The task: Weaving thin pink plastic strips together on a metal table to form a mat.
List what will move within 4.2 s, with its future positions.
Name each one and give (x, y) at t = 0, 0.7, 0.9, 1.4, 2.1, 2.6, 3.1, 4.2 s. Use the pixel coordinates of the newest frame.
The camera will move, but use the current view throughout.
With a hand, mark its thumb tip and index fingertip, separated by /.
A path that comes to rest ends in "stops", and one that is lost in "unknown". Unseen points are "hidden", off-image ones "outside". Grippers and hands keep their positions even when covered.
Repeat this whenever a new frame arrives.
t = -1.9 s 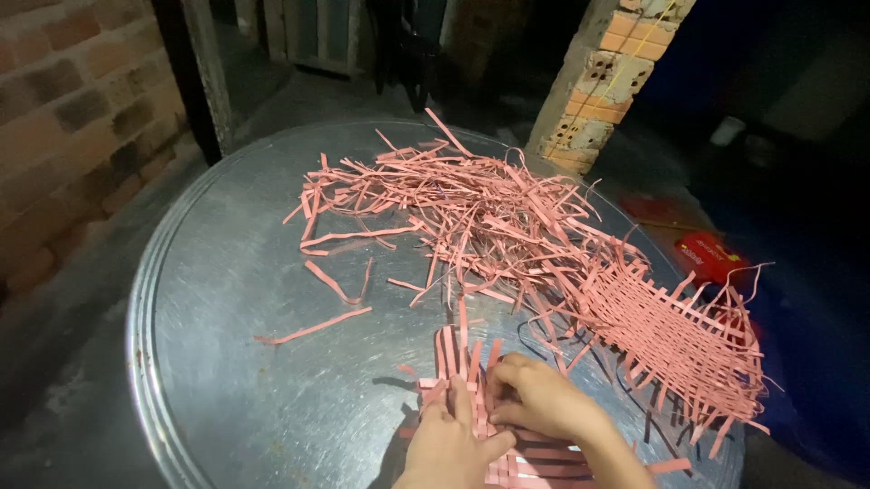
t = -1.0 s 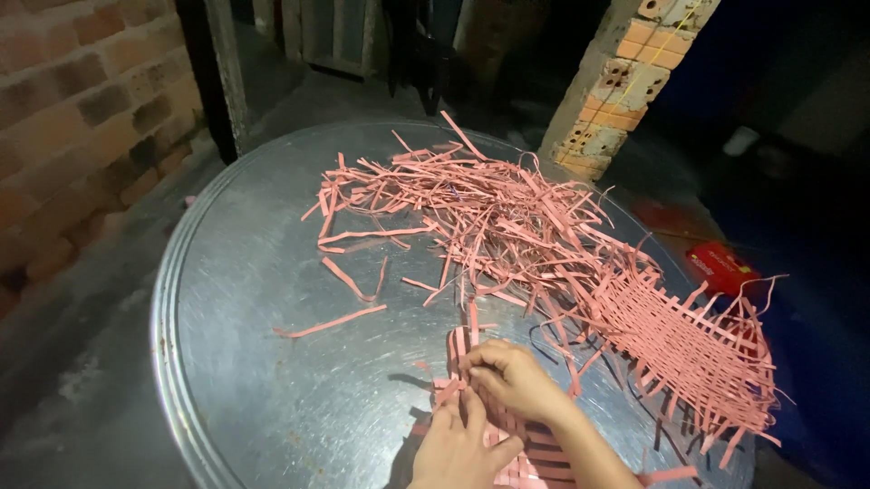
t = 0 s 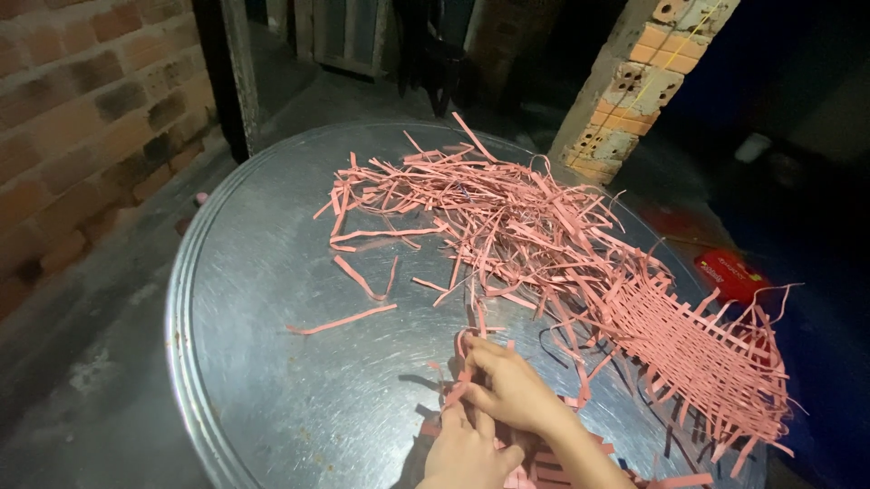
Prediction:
left hand: (502, 469)/(511, 448) (506, 475)/(518, 446) (513, 481)/(524, 441) (517, 464)/(531, 441) (509, 468)/(526, 441) (513, 472)/(529, 443) (515, 477)/(527, 443) (503, 453)/(508, 436)
right hand: (467, 390)/(471, 384) (464, 384)/(476, 379) (472, 368)/(481, 366) (480, 372)/(469, 369) (476, 371)/(472, 370) (476, 366)/(467, 361) (476, 364)/(465, 363) (512, 403)/(509, 391)

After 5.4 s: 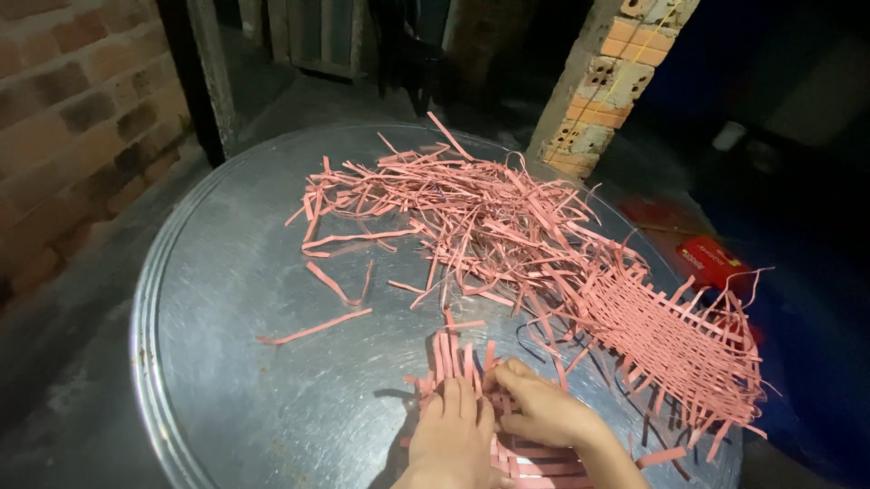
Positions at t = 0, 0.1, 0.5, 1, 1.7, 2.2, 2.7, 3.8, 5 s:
left hand: (510, 476)/(483, 399) (511, 477)/(481, 397) (513, 467)/(482, 399) (485, 436)/(476, 396) (487, 438)/(475, 399) (484, 437)/(482, 399) (486, 441)/(482, 403) (379, 392)/(407, 404) (413, 400)/(426, 379)
right hand: (505, 423)/(491, 397) (503, 422)/(488, 397) (507, 418)/(488, 401) (502, 429)/(486, 399) (508, 428)/(489, 403) (498, 458)/(505, 398) (495, 459)/(499, 400) (497, 457)/(499, 396) (433, 447)/(434, 393)

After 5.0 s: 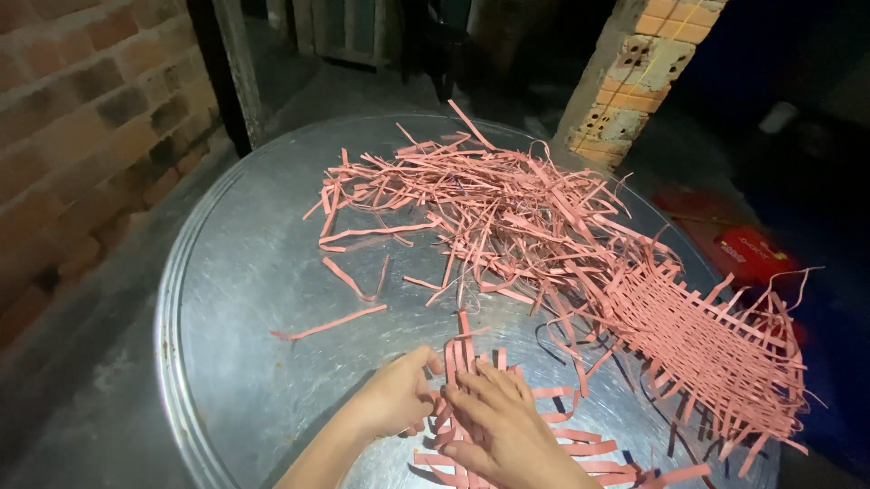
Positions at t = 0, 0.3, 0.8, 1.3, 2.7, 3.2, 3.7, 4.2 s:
left hand: (424, 401)/(438, 380) (406, 394)/(426, 374) (532, 471)/(523, 451) (499, 437)/(485, 397) (494, 424)/(494, 412) (502, 433)/(498, 413) (503, 435)/(498, 413) (503, 444)/(503, 412)
right hand: (444, 449)/(446, 394) (450, 451)/(451, 390) (521, 415)/(513, 399) (508, 434)/(499, 391) (516, 417)/(504, 403) (518, 420)/(503, 401) (524, 439)/(503, 408) (528, 438)/(506, 412)

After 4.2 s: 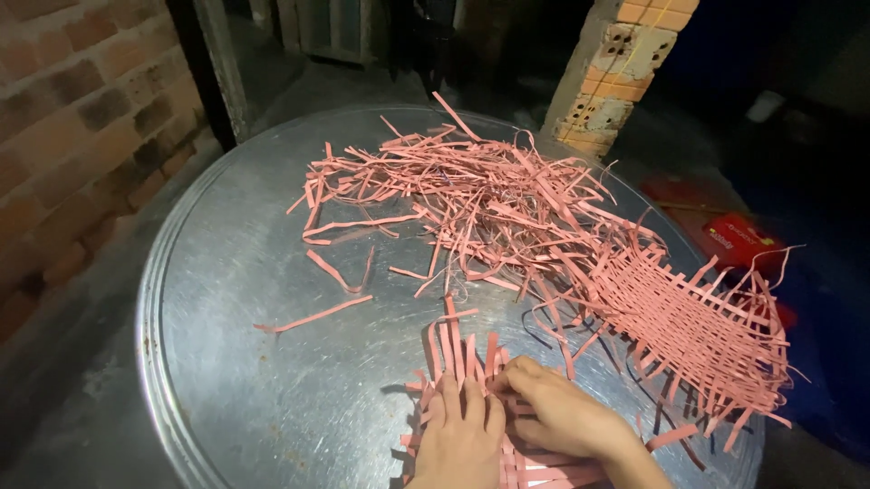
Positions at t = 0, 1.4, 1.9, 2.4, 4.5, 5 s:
small pink woven mat with wide strips: (477, 435) (476, 478) (478, 478) (471, 463) (480, 464) (480, 464)
long pink plastic strip: hidden hidden hidden hidden (570, 267) (649, 232)
left hand: (492, 428)/(491, 397) (412, 480)/(405, 477) (386, 442)/(382, 428) (495, 366)/(415, 415) unknown
right hand: (515, 420)/(494, 396) (506, 410)/(507, 401) (513, 396)/(508, 387) (528, 403)/(504, 391) (596, 279)/(569, 270) (670, 250)/(655, 250)

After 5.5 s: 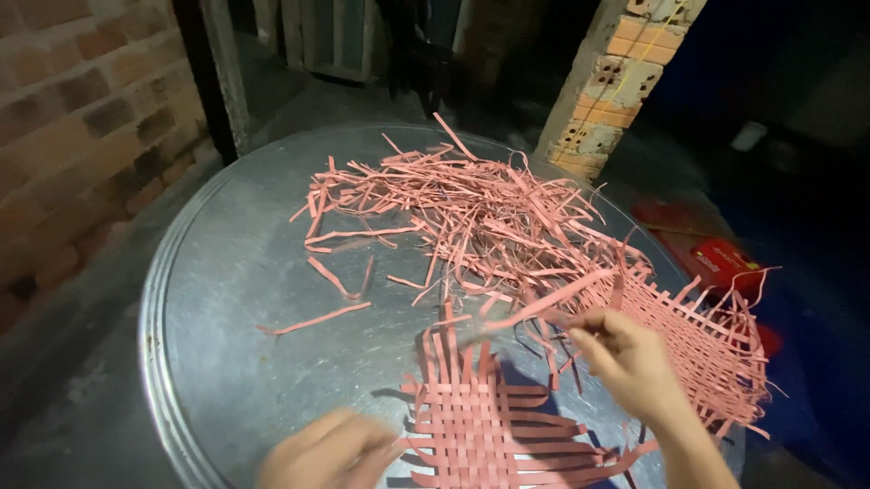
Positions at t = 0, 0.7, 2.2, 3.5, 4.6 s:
long pink plastic strip: (565, 293) (563, 337) (595, 411) (532, 368) (573, 407)
left hand: (397, 440)/(384, 454) (486, 315)/(483, 336) (559, 369)/(499, 411) (491, 371)/(491, 366) (496, 379)/(445, 379)
right hand: (575, 339)/(564, 335) (606, 327)/(607, 312) (642, 429)/(612, 428) (566, 430)/(548, 378) outside/(672, 441)

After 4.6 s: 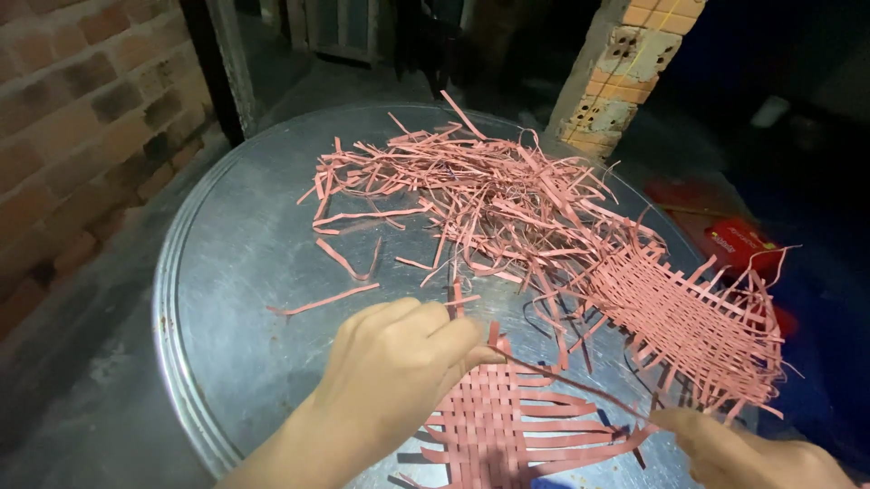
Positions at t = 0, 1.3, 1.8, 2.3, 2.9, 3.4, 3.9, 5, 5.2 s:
small pink woven mat with wide strips: (481, 421) (481, 421) (435, 393) (424, 387) (425, 385) (420, 392) (418, 394) stops
long pink plastic strip: (578, 386) (605, 294) (581, 293) (593, 268) (597, 267) (596, 271) (556, 323) (483, 403) (506, 392)
right hand: (727, 475)/(680, 421) (651, 362)/(610, 310) (627, 355)/(593, 314) (609, 322)/(597, 284) (629, 318)/(605, 281) (632, 321)/(604, 285) (599, 357)/(574, 343) (536, 451)/(515, 435) (567, 437)/(537, 423)

